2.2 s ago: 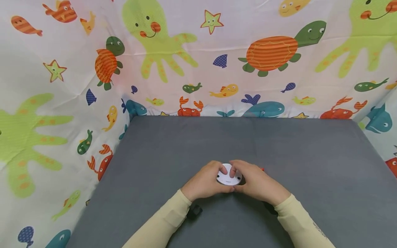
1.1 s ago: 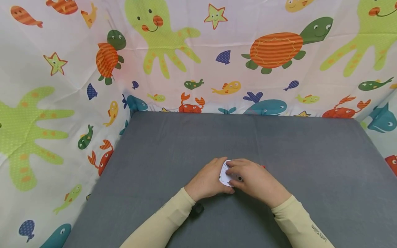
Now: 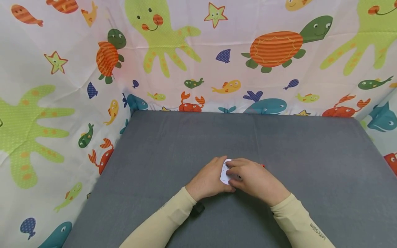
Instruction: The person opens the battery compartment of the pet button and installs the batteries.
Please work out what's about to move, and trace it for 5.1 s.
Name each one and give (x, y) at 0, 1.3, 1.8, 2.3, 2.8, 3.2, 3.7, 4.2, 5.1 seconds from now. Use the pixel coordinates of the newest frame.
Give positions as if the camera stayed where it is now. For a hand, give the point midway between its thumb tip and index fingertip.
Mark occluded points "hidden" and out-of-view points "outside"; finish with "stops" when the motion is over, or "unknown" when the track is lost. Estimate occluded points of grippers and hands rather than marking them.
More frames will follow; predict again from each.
white battery cover: (228, 176) (227, 175) (226, 175) (232, 172) (271, 175) (280, 176) stops
red and black battery: hidden hidden hidden hidden (260, 173) (260, 173) (260, 173) (256, 173) (231, 172)
right hand: (229, 177) (232, 179) (231, 178) (238, 174) (270, 176) (279, 178) (271, 175) (257, 173) (232, 172)

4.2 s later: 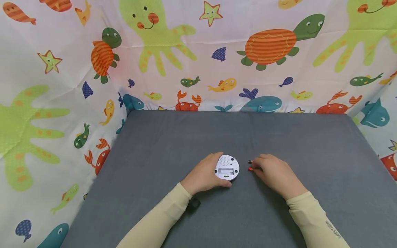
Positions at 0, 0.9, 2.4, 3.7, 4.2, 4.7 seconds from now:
red and black battery: (253, 169) (228, 170) stops
right hand: (254, 170) (229, 169) (234, 165) (235, 167) (251, 157) (253, 162)

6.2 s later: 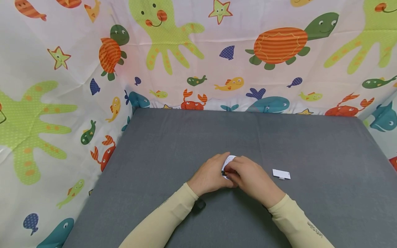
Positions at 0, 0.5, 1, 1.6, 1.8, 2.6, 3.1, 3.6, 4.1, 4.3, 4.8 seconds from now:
white battery cover: (281, 174) (281, 174) (281, 174) (281, 174) (281, 174) (281, 174) (281, 174) (281, 175) (276, 173) (270, 173) (248, 170)
right hand: (229, 173) (230, 174) (227, 171) (230, 170) (231, 170) (234, 167) (267, 174) (283, 180) (279, 177) (273, 177) (253, 175)

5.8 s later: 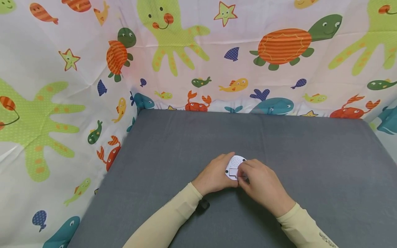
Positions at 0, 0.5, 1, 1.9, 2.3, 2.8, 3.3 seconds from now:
right hand: (242, 176) (241, 176) (242, 175) (243, 172) (242, 173) (244, 174) (247, 164)

